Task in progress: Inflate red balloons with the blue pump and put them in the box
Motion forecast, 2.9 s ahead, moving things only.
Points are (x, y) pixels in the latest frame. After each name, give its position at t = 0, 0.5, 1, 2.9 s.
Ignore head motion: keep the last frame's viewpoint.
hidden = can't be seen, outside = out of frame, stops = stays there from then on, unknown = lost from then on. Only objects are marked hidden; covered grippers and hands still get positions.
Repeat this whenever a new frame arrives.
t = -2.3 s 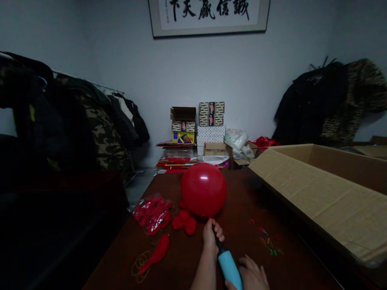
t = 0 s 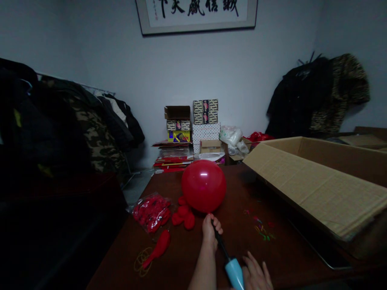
blue hand pump: (232, 267) (230, 266) (230, 265) (228, 259)

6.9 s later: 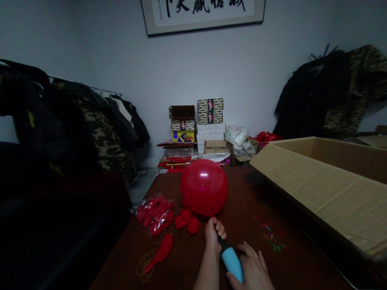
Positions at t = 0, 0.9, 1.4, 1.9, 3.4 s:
blue hand pump: (230, 259) (234, 272) (235, 275) (234, 267) outside

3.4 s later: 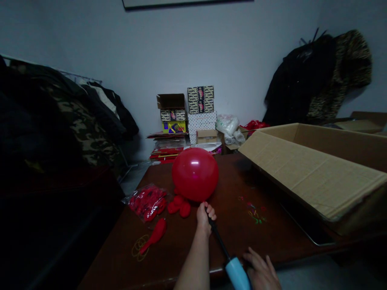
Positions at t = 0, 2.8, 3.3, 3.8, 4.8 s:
blue hand pump: (234, 267) (225, 251) (238, 274) (229, 259) (232, 260)

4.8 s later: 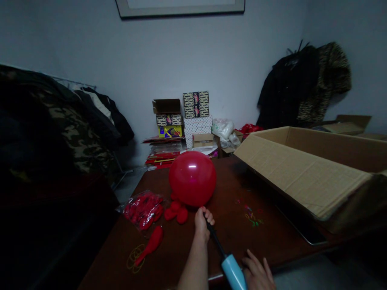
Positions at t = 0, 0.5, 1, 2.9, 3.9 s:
blue hand pump: (230, 265) (227, 263) (227, 260) (222, 252) (221, 252)

